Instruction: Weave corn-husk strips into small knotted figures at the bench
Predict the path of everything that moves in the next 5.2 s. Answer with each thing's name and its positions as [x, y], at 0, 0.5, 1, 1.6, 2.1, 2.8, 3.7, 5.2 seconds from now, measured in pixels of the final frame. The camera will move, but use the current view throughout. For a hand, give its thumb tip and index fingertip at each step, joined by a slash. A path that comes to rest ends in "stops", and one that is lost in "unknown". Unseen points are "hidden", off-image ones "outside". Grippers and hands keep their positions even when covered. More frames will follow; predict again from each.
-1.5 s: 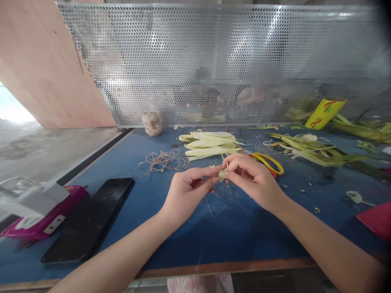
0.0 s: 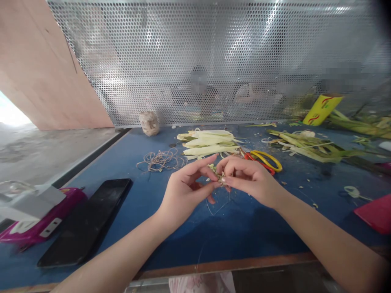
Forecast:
left hand: [222, 187]/[218, 157] [222, 183]/[213, 152] [220, 181]/[211, 150] [217, 176]/[205, 151] [216, 179]/[205, 151] [220, 181]/[205, 152] [219, 180]/[206, 150] [212, 172]/[201, 150]
right hand: [223, 182]/[232, 187] [220, 180]/[229, 187] [221, 178]/[230, 187] [223, 175]/[226, 172] [220, 178]/[224, 178] [220, 187]/[215, 168] [221, 181]/[213, 166] [218, 179]/[213, 170]

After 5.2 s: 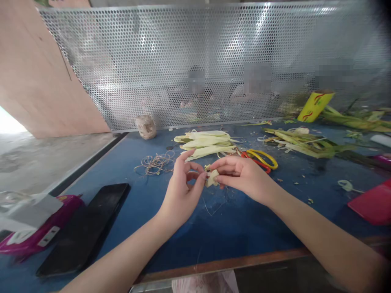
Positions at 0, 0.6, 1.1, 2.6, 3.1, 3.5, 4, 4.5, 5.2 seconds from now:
left hand: [208, 173]/[197, 152] [212, 171]/[199, 150] [209, 169]/[199, 154] [216, 182]/[206, 155] [214, 181]/[210, 159] [215, 179]/[206, 155] [214, 180]/[208, 158] [211, 177]/[199, 149] [210, 176]/[199, 153]
right hand: [215, 180]/[209, 171] [209, 188]/[206, 167] [210, 193]/[206, 166] [217, 187]/[210, 164] [216, 187]/[210, 164] [218, 185]/[211, 163] [216, 186]/[210, 164] [219, 178]/[213, 159] [217, 171]/[213, 162]

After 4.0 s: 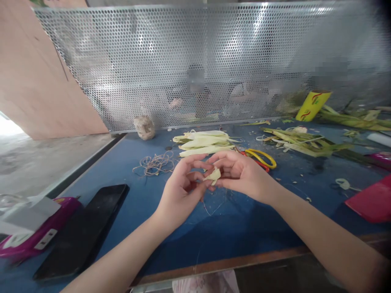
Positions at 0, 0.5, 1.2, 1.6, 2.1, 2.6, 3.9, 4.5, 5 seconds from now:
left hand: [213, 181]/[206, 159] [210, 177]/[197, 149] [209, 176]/[197, 153] [211, 175]/[198, 156] [209, 173]/[196, 156] [212, 174]/[202, 156] [212, 178]/[189, 143] [212, 181]/[197, 149] [209, 179]/[197, 149]
right hand: [215, 186]/[209, 164] [217, 178]/[212, 159] [215, 171]/[212, 163] [213, 175]/[211, 163] [212, 177]/[206, 160] [214, 177]/[208, 162] [209, 175]/[207, 157] [214, 180]/[214, 175] [215, 182]/[216, 178]

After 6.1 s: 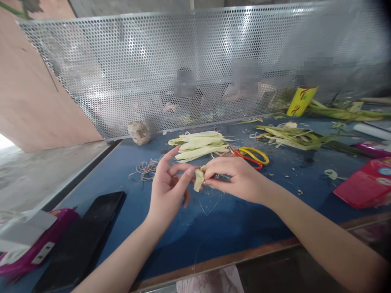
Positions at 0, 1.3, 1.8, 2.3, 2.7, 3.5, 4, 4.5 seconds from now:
left hand: [197, 169]/[180, 147] [187, 164]/[181, 157] [190, 170]/[176, 160] [189, 168]/[180, 155] [187, 168]/[174, 158] [210, 182]/[190, 153] [204, 181]/[183, 147] [197, 170]/[182, 147]
right hand: [205, 183]/[204, 189] [197, 186]/[196, 190] [199, 176]/[203, 180] [204, 178]/[207, 184] [204, 184]/[206, 190] [207, 174]/[213, 178] [206, 178]/[209, 181] [210, 176]/[215, 180]

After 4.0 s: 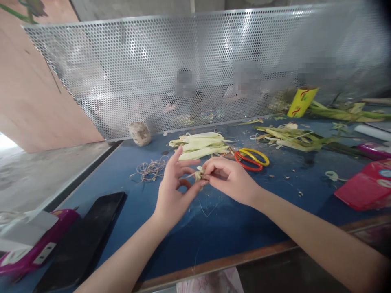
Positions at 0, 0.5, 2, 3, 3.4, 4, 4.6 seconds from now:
small knotted corn-husk figure: [199, 175] [203, 178] [205, 181] [203, 178] [203, 176] [205, 177] [205, 171]
left hand: [205, 182]/[184, 148] [198, 171]/[183, 148] [211, 186]/[196, 155] [208, 184]/[187, 149] [201, 177]/[182, 148] [201, 176]/[186, 149] [201, 178]/[182, 158]
right hand: [206, 179]/[210, 182] [210, 177]/[215, 181] [212, 173]/[204, 168] [208, 179]/[215, 188] [206, 176]/[209, 179] [201, 185]/[205, 175] [203, 175]/[204, 177]

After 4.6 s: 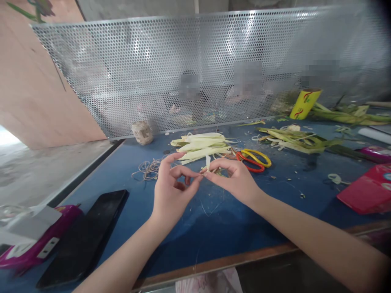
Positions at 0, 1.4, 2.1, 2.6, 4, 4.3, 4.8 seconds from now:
small knotted corn-husk figure: [207, 170] [208, 179] [202, 176] [193, 178] [199, 176] [201, 177] [203, 177]
left hand: [203, 177]/[185, 157] [207, 179]/[190, 157] [197, 171]/[180, 155] [183, 162]/[173, 155] [205, 178]/[185, 148] [209, 183]/[190, 149] [202, 177]/[181, 144]
right hand: [205, 174]/[206, 176] [200, 196]/[201, 197] [201, 184]/[201, 191] [202, 189]/[207, 171] [207, 182]/[206, 186] [210, 181]/[212, 186] [213, 177]/[217, 185]

